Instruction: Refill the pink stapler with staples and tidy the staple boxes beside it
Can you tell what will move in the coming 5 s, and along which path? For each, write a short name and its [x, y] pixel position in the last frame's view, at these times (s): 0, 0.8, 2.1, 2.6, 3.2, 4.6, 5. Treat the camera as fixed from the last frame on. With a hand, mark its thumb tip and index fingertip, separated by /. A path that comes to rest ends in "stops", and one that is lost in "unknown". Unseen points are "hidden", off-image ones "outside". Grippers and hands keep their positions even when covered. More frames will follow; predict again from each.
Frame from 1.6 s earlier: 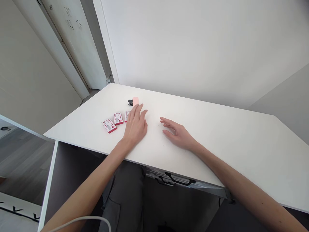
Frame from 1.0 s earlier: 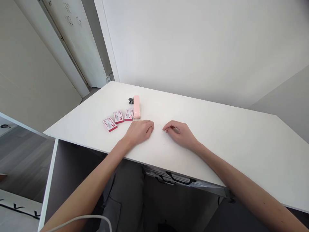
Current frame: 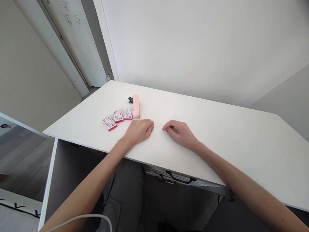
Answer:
pink stapler: [137, 106] [137, 106] [137, 106] [137, 106] [137, 106] [163, 115] [168, 119]
left hand: [148, 127]/[150, 132] [148, 126]/[150, 132] [148, 127]/[150, 132] [148, 126]/[150, 132] [146, 121]/[151, 125] [160, 127]/[160, 110] [160, 128]/[158, 113]
right hand: [169, 129]/[164, 132] [170, 129]/[164, 132] [169, 129]/[164, 132] [169, 129]/[164, 132] [169, 129]/[164, 131] [173, 124]/[167, 126] [174, 117]/[175, 113]

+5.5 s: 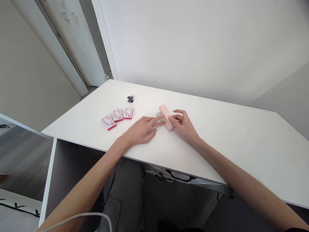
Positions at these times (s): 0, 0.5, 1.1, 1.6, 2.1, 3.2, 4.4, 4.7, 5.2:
pink stapler: [166, 117] [177, 119] [178, 121] [179, 124] [182, 126] stops
red and white staple box: [128, 113] [134, 114] [143, 115] [152, 124] [173, 131] [178, 128] stops
red and white staple box: [118, 115] [118, 115] [118, 115] [118, 115] [118, 115] [118, 115] [166, 121] [179, 125] [175, 128]
red and white staple box: [109, 122] [109, 122] [109, 122] [109, 122] [109, 122] [110, 120] [164, 121] [177, 122] [176, 124]
left hand: [155, 130]/[166, 118] [142, 119]/[141, 108] [144, 116]/[143, 109] [155, 124]/[158, 120] [176, 138]/[178, 126] [126, 121]/[112, 106] [176, 134]/[175, 107] [190, 137]/[190, 109] [173, 122]/[171, 112]
right hand: [170, 117]/[173, 113] [177, 118]/[179, 110] [182, 115]/[180, 113] [176, 117]/[178, 119] [179, 115]/[182, 118] [191, 106]/[188, 112] [193, 106]/[190, 108] [192, 105]/[189, 107] [189, 106]/[189, 108]

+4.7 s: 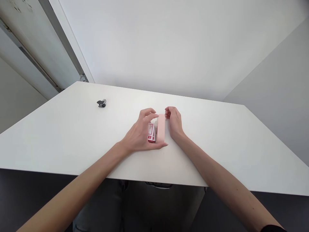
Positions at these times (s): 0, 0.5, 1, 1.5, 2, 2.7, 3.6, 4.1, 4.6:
red and white staple box: [154, 135] [154, 135] [154, 135] [154, 135] [154, 135] [154, 135] [154, 135] [154, 135] [145, 144]
black binder clip: [101, 103] [101, 103] [101, 103] [101, 103] [101, 103] [101, 103] [125, 109] [153, 121] [152, 122]
left hand: [166, 147]/[160, 117] [148, 131]/[146, 120] [144, 120]/[144, 118] [146, 123]/[147, 121] [150, 128]/[150, 124] [155, 142]/[155, 129] [123, 117]/[123, 102] [138, 129]/[148, 109] [132, 124]/[134, 107]
right hand: [169, 109]/[166, 111] [165, 110]/[165, 113] [162, 110]/[161, 114] [160, 112]/[158, 114] [159, 112]/[157, 114] [159, 112]/[158, 114] [158, 112]/[156, 114] [160, 110]/[157, 113] [162, 111]/[155, 114]

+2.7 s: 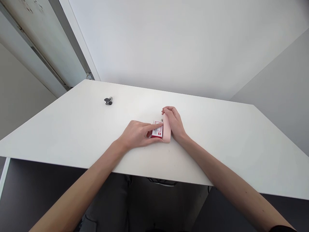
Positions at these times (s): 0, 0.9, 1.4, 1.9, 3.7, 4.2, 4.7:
pink stapler: [166, 128] [165, 128] [165, 128] [166, 129] [201, 123] [225, 125] [225, 129]
red and white staple box: [155, 138] [155, 138] [155, 138] [154, 139] hidden hidden [208, 133]
red and white staple box: hidden [155, 135] [155, 135] [155, 135] hidden hidden [212, 131]
red and white staple box: [157, 130] [156, 129] [156, 129] [157, 130] hidden hidden [217, 129]
black binder clip: [108, 101] [131, 105] [159, 118] [158, 119] hidden hidden [209, 120]
left hand: [161, 139]/[161, 127] [130, 114]/[130, 99] [144, 125]/[154, 106] [138, 121]/[140, 104] [111, 137]/[118, 133] [111, 137]/[118, 133] [114, 136]/[120, 131]
right hand: [165, 109]/[164, 111] [164, 109]/[162, 112] [166, 107]/[163, 111] [168, 108]/[161, 111] [174, 132]/[177, 134] [196, 130]/[193, 128] [190, 147]/[183, 132]

